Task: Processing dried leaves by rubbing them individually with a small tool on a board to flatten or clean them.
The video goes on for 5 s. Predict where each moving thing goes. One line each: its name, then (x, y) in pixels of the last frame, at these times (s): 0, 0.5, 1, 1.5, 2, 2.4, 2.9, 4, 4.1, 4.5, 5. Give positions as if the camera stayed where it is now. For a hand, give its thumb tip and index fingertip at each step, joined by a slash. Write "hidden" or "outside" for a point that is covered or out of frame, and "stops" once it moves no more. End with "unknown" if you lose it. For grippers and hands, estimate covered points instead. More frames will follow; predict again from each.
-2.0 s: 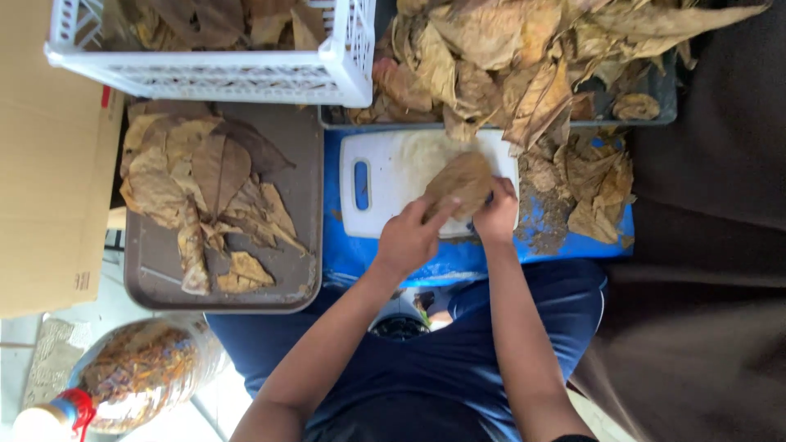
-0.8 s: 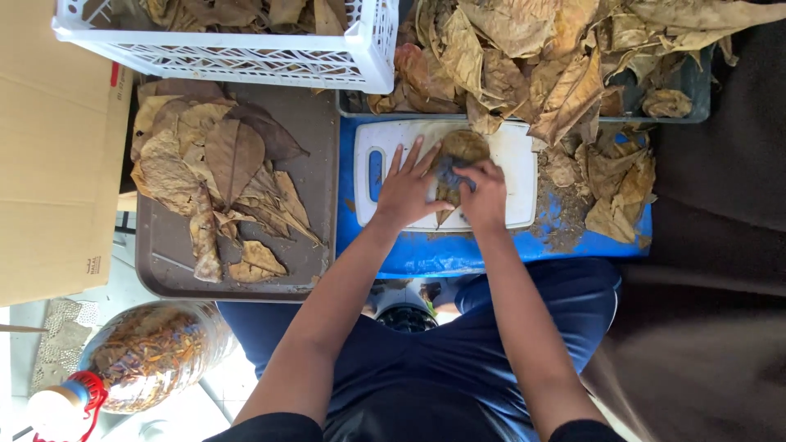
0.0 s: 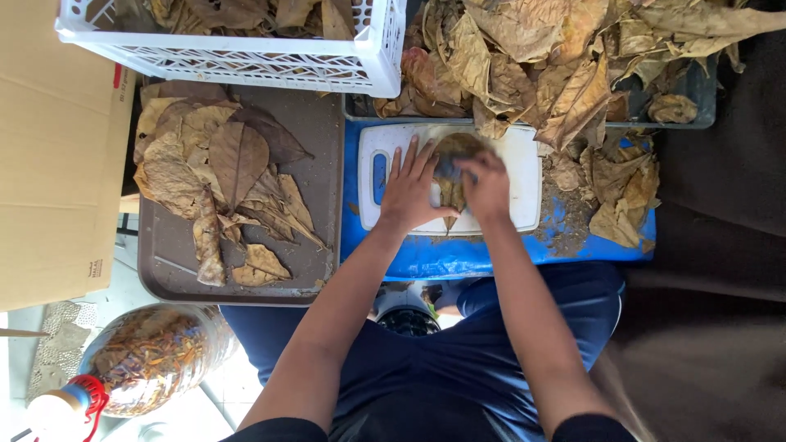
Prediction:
wadded blue-grey cloth: (453, 166) (449, 188) (465, 135) (449, 193) (455, 144) (451, 180) (453, 186) (456, 162) (454, 138) (449, 195) (455, 134)
right hand: (464, 171)/(455, 162) (466, 188)/(454, 180) (476, 123)/(473, 115) (463, 195)/(452, 188) (467, 151)/(467, 139) (461, 181)/(452, 172) (467, 188)/(461, 179) (463, 165)/(452, 154) (465, 139)/(454, 128) (464, 198)/(455, 192) (460, 131)/(481, 128)

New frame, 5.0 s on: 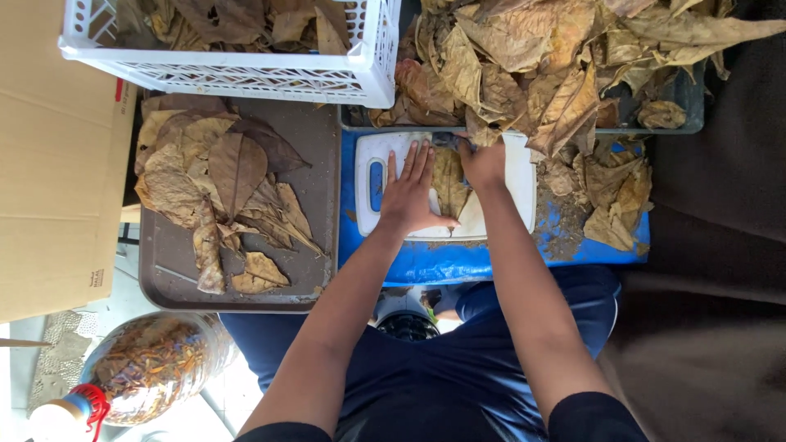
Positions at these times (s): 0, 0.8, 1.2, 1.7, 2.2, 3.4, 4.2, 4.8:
wadded blue-grey cloth: (450, 141) (448, 141) (445, 199) (448, 167) (446, 142) (445, 209) (445, 206) (449, 176)
right hand: (454, 138)/(475, 135) (461, 133)/(472, 118) (457, 198)/(445, 189) (461, 170)/(453, 159) (458, 150)/(461, 134) (460, 216)/(448, 208) (461, 212)/(449, 204) (463, 180)/(454, 168)

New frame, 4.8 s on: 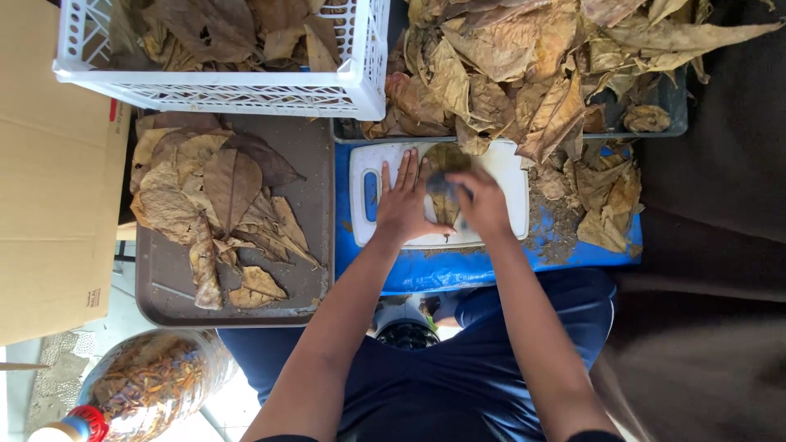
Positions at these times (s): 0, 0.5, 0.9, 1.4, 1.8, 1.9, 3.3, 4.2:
oval tan dried leaf: (445, 178) (443, 187) (447, 178) (444, 188) (446, 177) (446, 179) (447, 186) (425, 180)
wadded blue-grey cloth: (442, 185) (442, 151) (440, 216) (442, 151) (440, 212) (442, 185) (489, 177) (532, 201)
left hand: (454, 228)/(428, 160) (454, 230)/(426, 159) (451, 229)/(425, 158) (454, 230)/(427, 158) (450, 229)/(427, 160) (452, 228)/(427, 160) (456, 222)/(428, 163) (438, 197)/(457, 191)
right hand: (456, 189)/(447, 177) (459, 145)/(460, 129) (452, 220)/(443, 214) (455, 148)/(459, 134) (453, 215)/(448, 206) (453, 192)/(447, 182) (494, 185)/(495, 170) (543, 213)/(541, 201)

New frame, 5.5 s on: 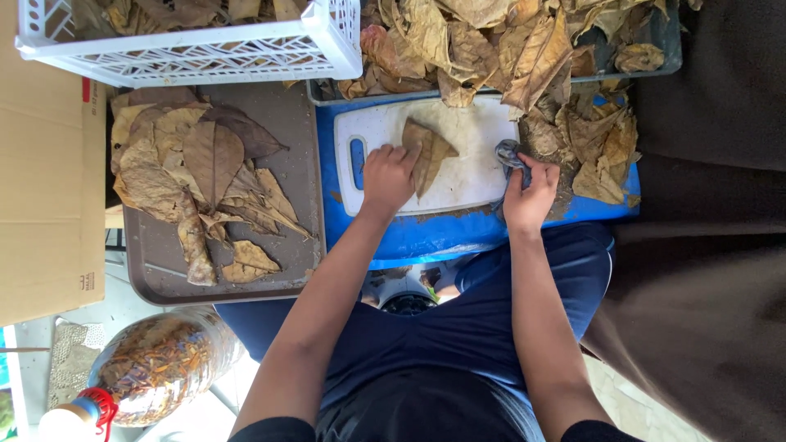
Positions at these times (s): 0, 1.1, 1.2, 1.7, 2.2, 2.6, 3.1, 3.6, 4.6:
oval tan dried leaf: (426, 153) (426, 141) (428, 139) (425, 149) (433, 136) (429, 151) (436, 138) (431, 147) (434, 132)
wadded blue-grey cloth: (510, 156) (475, 160) (461, 159) (426, 139) (429, 163) (430, 118) (423, 176) (424, 173) (426, 168)
left hand: (408, 160)/(419, 150) (436, 182)/(412, 129) (441, 183)/(415, 131) (438, 188)/(415, 114) (438, 188)/(415, 121) (439, 188)/(416, 117) (431, 183)/(418, 119) (439, 185)/(422, 118) (438, 183)/(417, 117)
right hand: (523, 169)/(519, 158) (487, 172)/(484, 154) (474, 173)/(466, 154) (434, 136)/(426, 133) (446, 161)/(434, 154) (433, 117)/(435, 117) (441, 177)/(426, 170) (446, 102)/(447, 91) (441, 166)/(438, 162)

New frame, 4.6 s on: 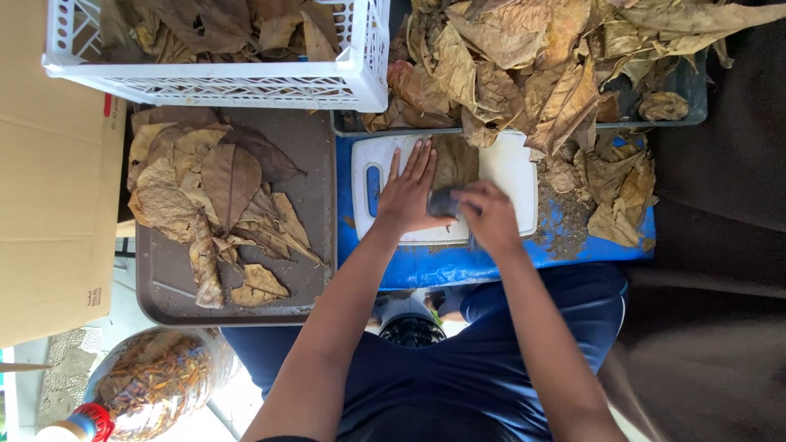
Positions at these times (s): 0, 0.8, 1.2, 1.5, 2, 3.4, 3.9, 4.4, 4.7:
wadded blue-grey cloth: (443, 203) (445, 208) (446, 201) (447, 197) hidden (450, 159) (448, 205) stops
right hand: (459, 203)/(457, 198) (458, 214)/(449, 207) (465, 133)/(466, 117) (462, 193)/(455, 186) (466, 137)/(469, 122) (459, 163)/(454, 150) (463, 209)/(452, 201) (470, 136)/(474, 128) (461, 207)/(452, 200)

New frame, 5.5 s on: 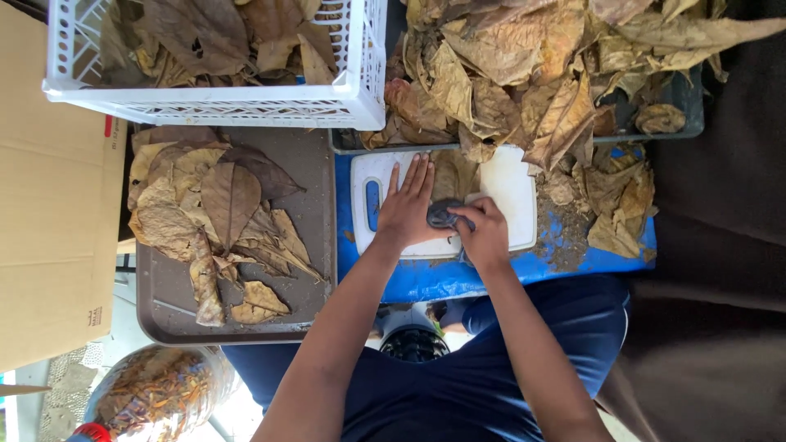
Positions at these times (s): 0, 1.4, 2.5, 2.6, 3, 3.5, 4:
oval tan dried leaf: (453, 180) (454, 178) (454, 187) (451, 185) (447, 175) (291, 200) (220, 200)
wadded blue-grey cloth: (445, 214) (445, 212) (494, 200) stops
left hand: (453, 230)/(434, 165) (455, 231)/(434, 164) (452, 219)/(437, 188) (449, 215)/(452, 179) (437, 200)/(441, 178) (311, 237)/(294, 213) (311, 181)/(293, 159)
right hand: (459, 217)/(450, 208) (460, 212)/(453, 207) (504, 211)/(503, 200) stops

